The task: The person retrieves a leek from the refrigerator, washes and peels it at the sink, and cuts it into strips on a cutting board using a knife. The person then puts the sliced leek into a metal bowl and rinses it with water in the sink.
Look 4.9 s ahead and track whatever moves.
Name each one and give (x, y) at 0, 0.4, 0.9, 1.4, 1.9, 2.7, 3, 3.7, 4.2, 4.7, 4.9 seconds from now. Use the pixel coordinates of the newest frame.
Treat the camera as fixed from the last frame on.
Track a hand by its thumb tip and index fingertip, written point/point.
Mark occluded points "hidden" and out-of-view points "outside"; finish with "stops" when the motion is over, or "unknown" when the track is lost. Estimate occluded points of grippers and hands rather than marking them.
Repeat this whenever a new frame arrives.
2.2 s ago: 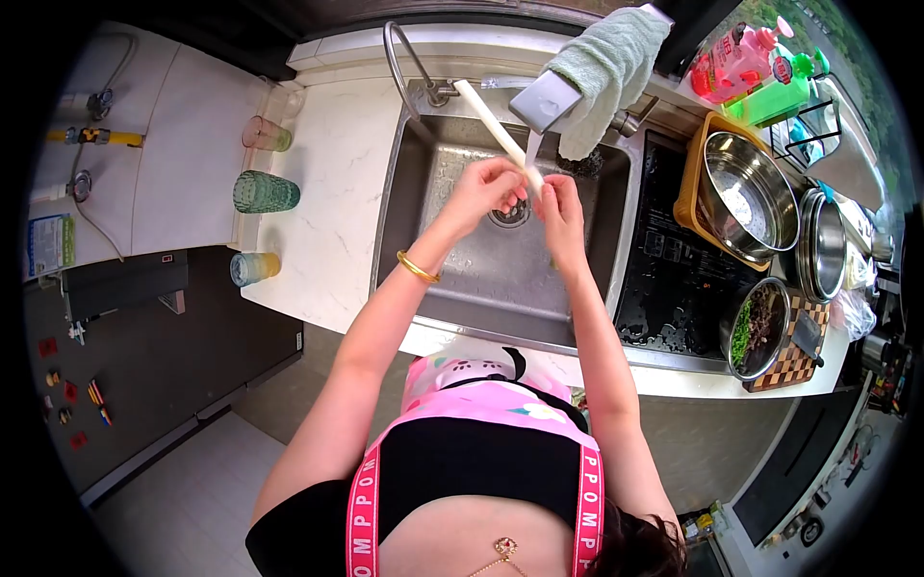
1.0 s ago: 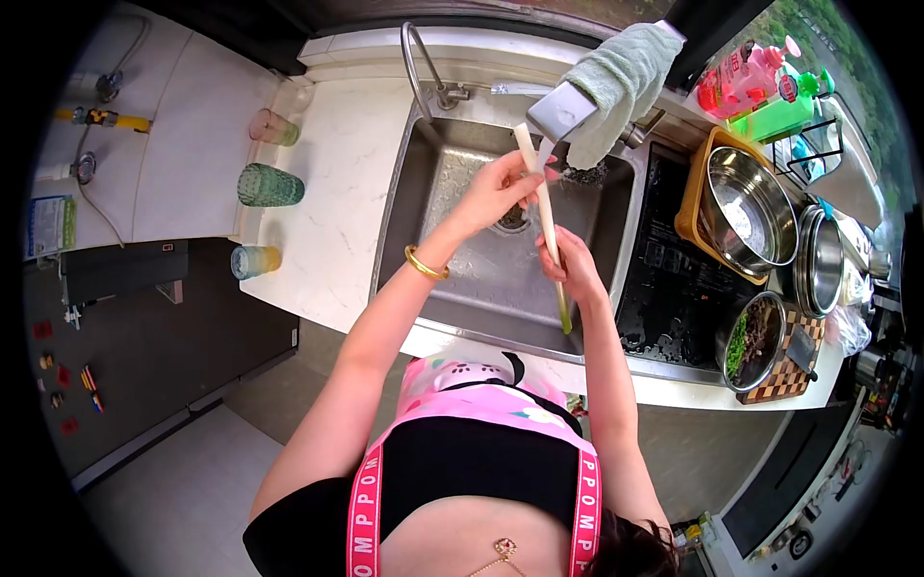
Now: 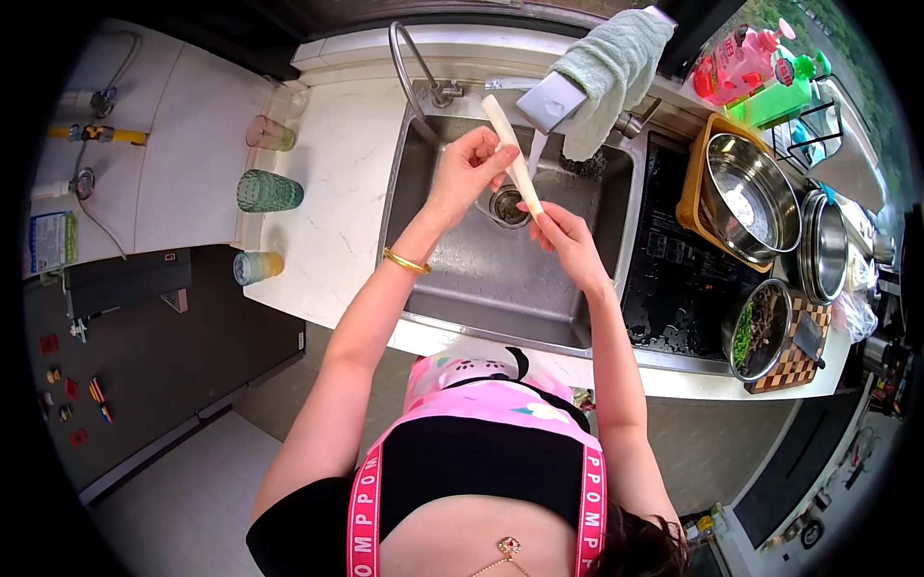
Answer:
long white leek stalk: (530, 195) (533, 189) (541, 186) (532, 193) (534, 194) (533, 193) (500, 147) (523, 167) (497, 158) (538, 185) (548, 184)
thin translucent leek peel: hidden (498, 191) (499, 209) (499, 209) (499, 209) (499, 209) (499, 209) hidden hidden hidden hidden
left hand: (515, 151)/(507, 160) (482, 157)/(478, 157) (497, 181)/(481, 161) (531, 178)/(535, 172) (532, 182)/(517, 174) (529, 153)/(536, 138) (439, 96)/(461, 103) (529, 161)/(531, 175) (494, 133)/(502, 144) (548, 154)/(545, 178) (551, 150)/(549, 168)
right hand: (537, 217)/(521, 218) (541, 213)/(537, 204) (550, 214)/(541, 206) (538, 213)/(523, 210) (536, 218)/(525, 209) (541, 189)/(515, 197) (547, 197)/(531, 215) (538, 167)/(517, 190) (545, 175)/(528, 202) (640, 157)/(651, 145) (637, 115)/(643, 97)

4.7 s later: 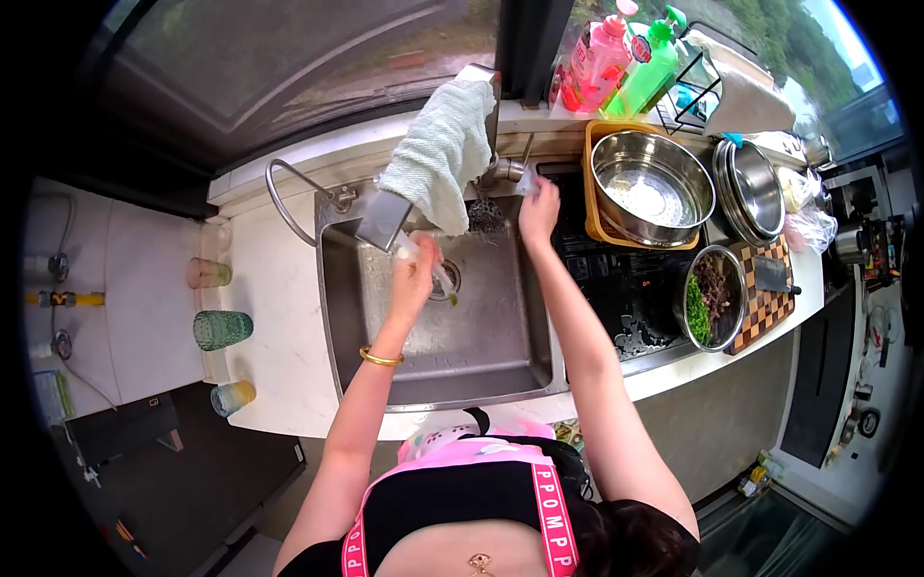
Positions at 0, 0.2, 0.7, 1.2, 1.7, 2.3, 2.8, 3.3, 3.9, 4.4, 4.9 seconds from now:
long white leek stalk: (429, 270) (438, 265) (410, 317) (451, 334) (516, 388) (601, 407) (727, 403) (761, 381) (783, 310) (770, 306) (774, 308)
metal faucet lever: (527, 150) (518, 146) (531, 163) (553, 191) hidden hidden hidden hidden hidden hidden hidden
cleaver with black handle: (772, 277) (772, 277) (772, 277) (772, 277) (772, 277) (772, 277) (772, 277) (772, 277) (772, 277) (771, 275) (791, 282)
left hand: (427, 240)/(434, 260) (429, 235)/(435, 249) (344, 295)/(366, 299) (357, 337)/(367, 332) (399, 359)/(381, 328) (516, 397)/(513, 390) (682, 448)/(686, 435) (723, 424)/(733, 408) (762, 338)/(767, 326) (758, 330)/(760, 319) (775, 308)/(777, 303)
right hand: (531, 195)/(538, 179) (516, 156)/(519, 135) (491, 305)/(493, 295) (533, 357)/(541, 346) (558, 409)/(555, 399) (642, 443)/(670, 417) (754, 489)/(761, 484) (786, 443)/(786, 439) (806, 339)/(807, 333) (790, 290)/(792, 283) (808, 298)/(805, 294)

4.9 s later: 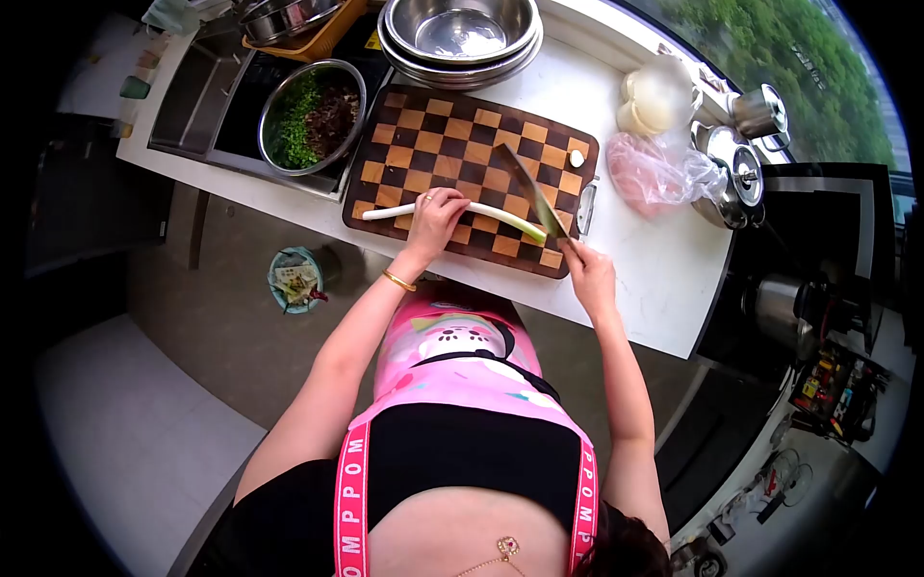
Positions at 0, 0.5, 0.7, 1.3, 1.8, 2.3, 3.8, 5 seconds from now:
long white leek stalk: (455, 206) (455, 206) (456, 204) (453, 206) (450, 206) (446, 205) (435, 204) (426, 208)
cleaver with black handle: (534, 196) (518, 219) (525, 228) (516, 213) (510, 211) (520, 218) (490, 204) (482, 205)
left hand: (462, 211)/(466, 202) (464, 208)/(464, 205) (462, 207)/(463, 205) (463, 207)/(462, 204) (461, 206)/(460, 205) (461, 209)/(460, 206) (461, 212)/(458, 209) (428, 212)/(427, 208)
right hand: (566, 248)/(566, 240) (560, 256)/(559, 246) (570, 260)/(569, 251) (560, 253)/(560, 247) (554, 249)/(554, 244) (556, 253)/(556, 251) (533, 241)/(535, 240) (531, 244)/(533, 241)

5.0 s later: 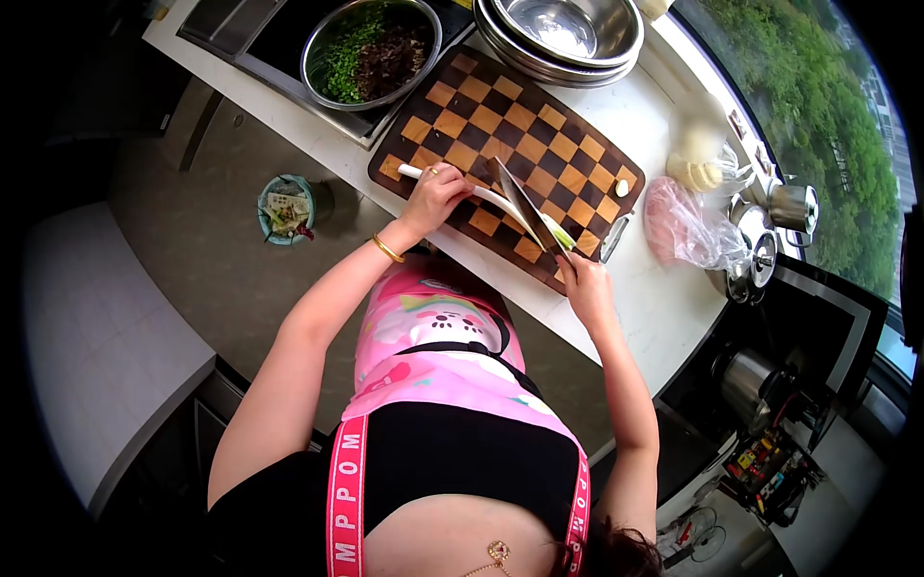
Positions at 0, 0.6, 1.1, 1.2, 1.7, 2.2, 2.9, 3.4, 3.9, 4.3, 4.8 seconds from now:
long white leek stalk: (465, 188) (465, 187) (461, 188) (459, 187) (453, 186) (453, 185) (459, 181) (613, 23) (591, 38) (717, 168) hidden
cleaver with black handle: (525, 206) (516, 207) (511, 206) (510, 204) (506, 191) (509, 184) (553, 182) (558, 160) (565, 169) stops
left hand: (466, 193)/(467, 189) (467, 195)/(467, 190) (468, 195)/(469, 191) (467, 196)/(468, 192) (469, 198)/(470, 194) (471, 198)/(474, 191) (463, 192)/(472, 185) (617, 36)/(619, 29) (580, 23)/(597, 12) (632, 331)/(649, 325) (611, 513)/(620, 518)
right hand: (561, 261)/(563, 258) (553, 258)/(556, 252) (549, 257)/(553, 257) (550, 256)/(554, 258) (540, 246)/(544, 249) (523, 248)/(524, 250) (575, 259)/(587, 238) (577, 217)/(586, 191) (616, 299)/(620, 294) (613, 438)/(604, 433) (577, 512)/(574, 513)

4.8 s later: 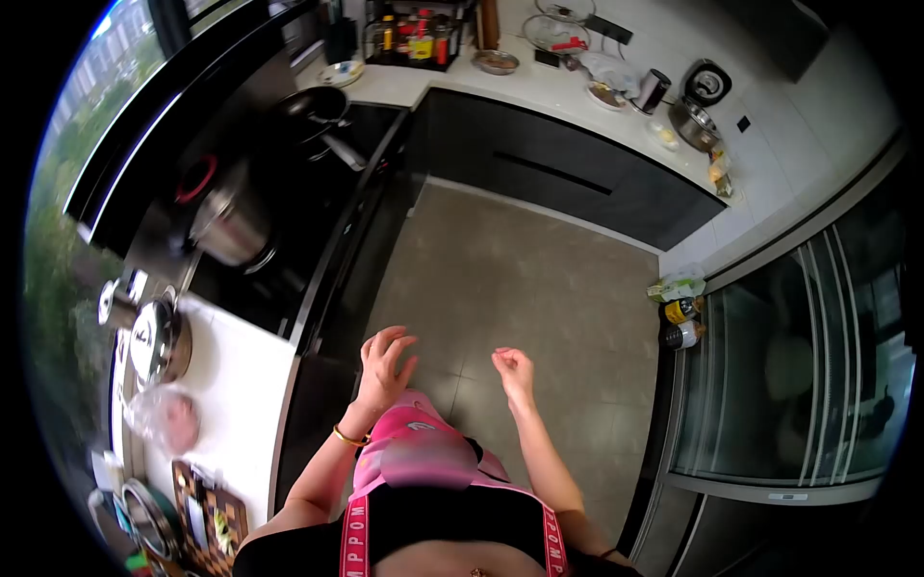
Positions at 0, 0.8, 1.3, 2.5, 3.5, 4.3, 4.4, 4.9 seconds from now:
small steel bowl: hidden hidden hidden (561, 185) (532, 185) (531, 185) (532, 188) (529, 180)
left hand: (413, 360)/(413, 340) (516, 182)/(514, 172) (527, 178)/(523, 174) (506, 198)/(503, 200) (502, 205)/(497, 210) stops
right hand: (494, 354)/(496, 358) (574, 204)/(578, 204) (549, 187)/(551, 185) (543, 191)/(545, 192) (541, 182)/(552, 179) (538, 186)/(555, 181) (543, 188)/(559, 178) (541, 178)/(547, 171)

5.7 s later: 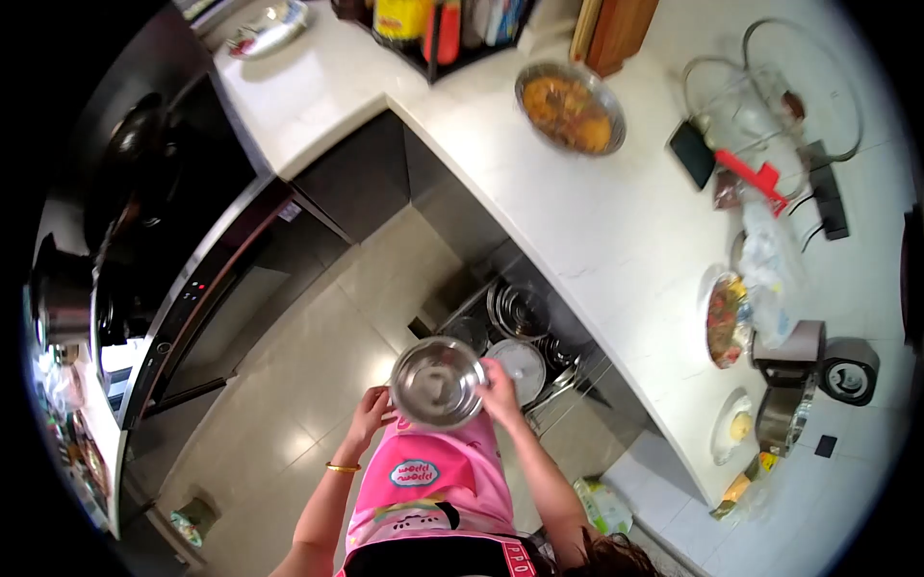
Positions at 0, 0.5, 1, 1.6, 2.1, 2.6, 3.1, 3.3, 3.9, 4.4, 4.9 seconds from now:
bunch of sliced leek strips: hidden hidden (95, 459) (95, 459) (95, 459) (95, 459) (94, 456) (96, 456) (73, 442) hidden hidden
small steel bowl: (437, 382) (342, 507) outside (164, 543) (102, 492) (99, 458) (101, 440) (103, 435) (96, 435) (85, 446) hidden
left hand: (384, 396)/(390, 391) (322, 528)/(325, 526) outside (183, 564)/(184, 558) (118, 511)/(120, 510) (99, 483)/(92, 474) (95, 463)/(85, 450) (94, 458)/(90, 453) unknown
right hand: (473, 384)/(480, 362) (378, 467)/(379, 449) outside (140, 522)/(147, 524) (103, 472)/(105, 460) (101, 458)/(100, 450) (102, 444)/(102, 435) (105, 437)/(103, 427) (97, 438)/(97, 430) (84, 448)/(83, 439) unknown

